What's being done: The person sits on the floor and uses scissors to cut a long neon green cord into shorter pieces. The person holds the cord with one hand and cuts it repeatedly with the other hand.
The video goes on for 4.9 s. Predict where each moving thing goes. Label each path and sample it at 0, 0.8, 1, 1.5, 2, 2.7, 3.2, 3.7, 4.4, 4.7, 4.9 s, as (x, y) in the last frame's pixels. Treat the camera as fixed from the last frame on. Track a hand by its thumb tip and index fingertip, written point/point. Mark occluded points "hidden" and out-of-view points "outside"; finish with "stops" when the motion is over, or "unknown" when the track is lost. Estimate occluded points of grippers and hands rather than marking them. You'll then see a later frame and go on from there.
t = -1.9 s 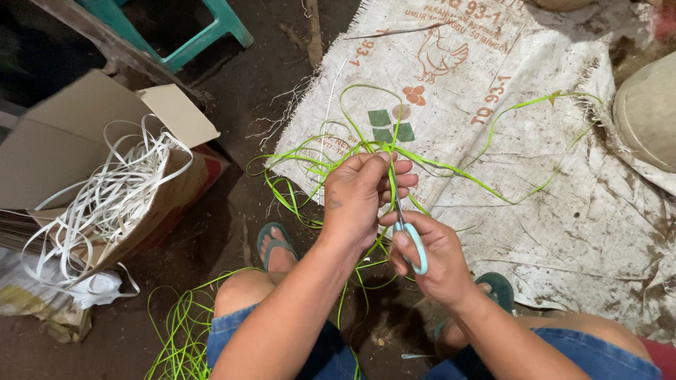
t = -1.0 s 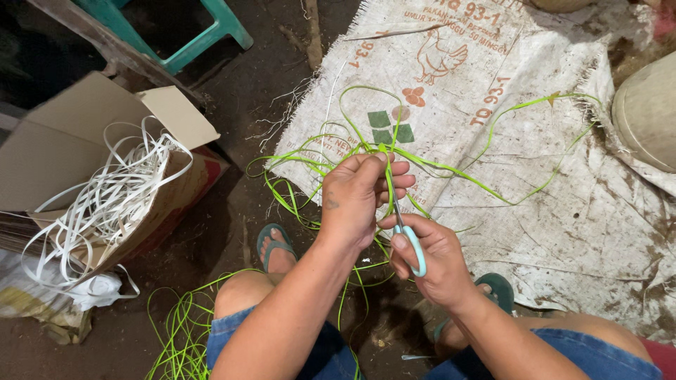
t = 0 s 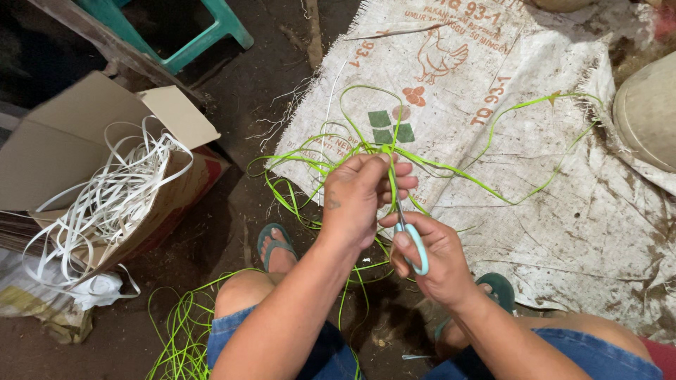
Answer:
left hand: (384, 158)/(394, 165) (383, 152)/(395, 157) (385, 157)/(396, 163) (382, 154)/(393, 161) (380, 149)/(393, 156) (382, 155)/(392, 166) (384, 157)/(395, 165) (382, 150)/(392, 156) (375, 146)/(389, 151) (381, 152)/(392, 159) (382, 149)/(393, 157)

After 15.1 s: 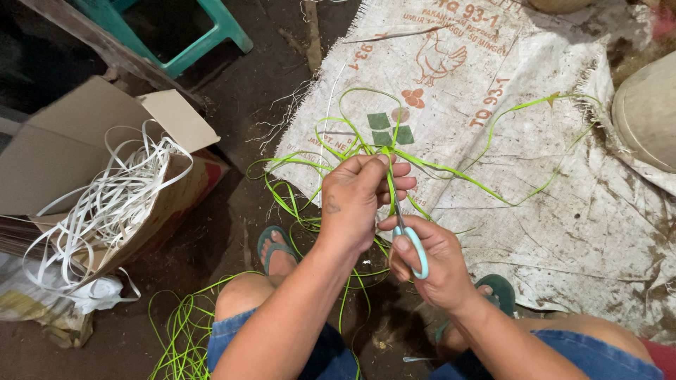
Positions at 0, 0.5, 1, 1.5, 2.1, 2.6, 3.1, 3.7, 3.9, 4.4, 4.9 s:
left hand: (381, 156)/(391, 165) (371, 150)/(384, 155) (377, 156)/(388, 165) (375, 152)/(387, 156) (374, 151)/(386, 156) (381, 157)/(392, 162) (367, 146)/(382, 152) (379, 153)/(392, 158) (380, 158)/(393, 161) (374, 152)/(388, 154) (381, 155)/(394, 160)

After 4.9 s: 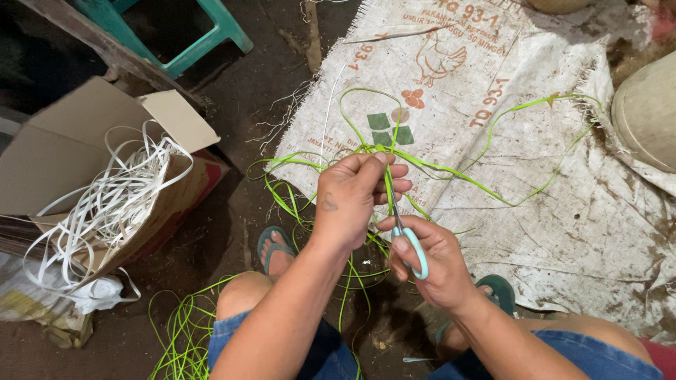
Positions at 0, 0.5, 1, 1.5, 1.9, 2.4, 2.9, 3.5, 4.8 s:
left hand: (381, 156)/(394, 160) (373, 152)/(385, 155) (378, 155)/(392, 161) (371, 152)/(384, 155) (372, 155)/(385, 157) (372, 154)/(386, 156) (368, 150)/(382, 155) (379, 161)/(394, 163) (369, 149)/(382, 153)

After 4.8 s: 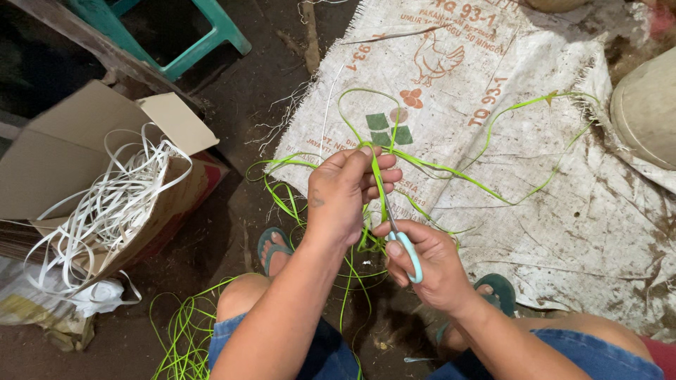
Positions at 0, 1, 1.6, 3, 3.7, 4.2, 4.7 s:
left hand: (367, 149)/(381, 153) (368, 151)/(383, 153) (375, 161)/(389, 163) (378, 162)/(393, 166) (374, 156)/(386, 161) stops

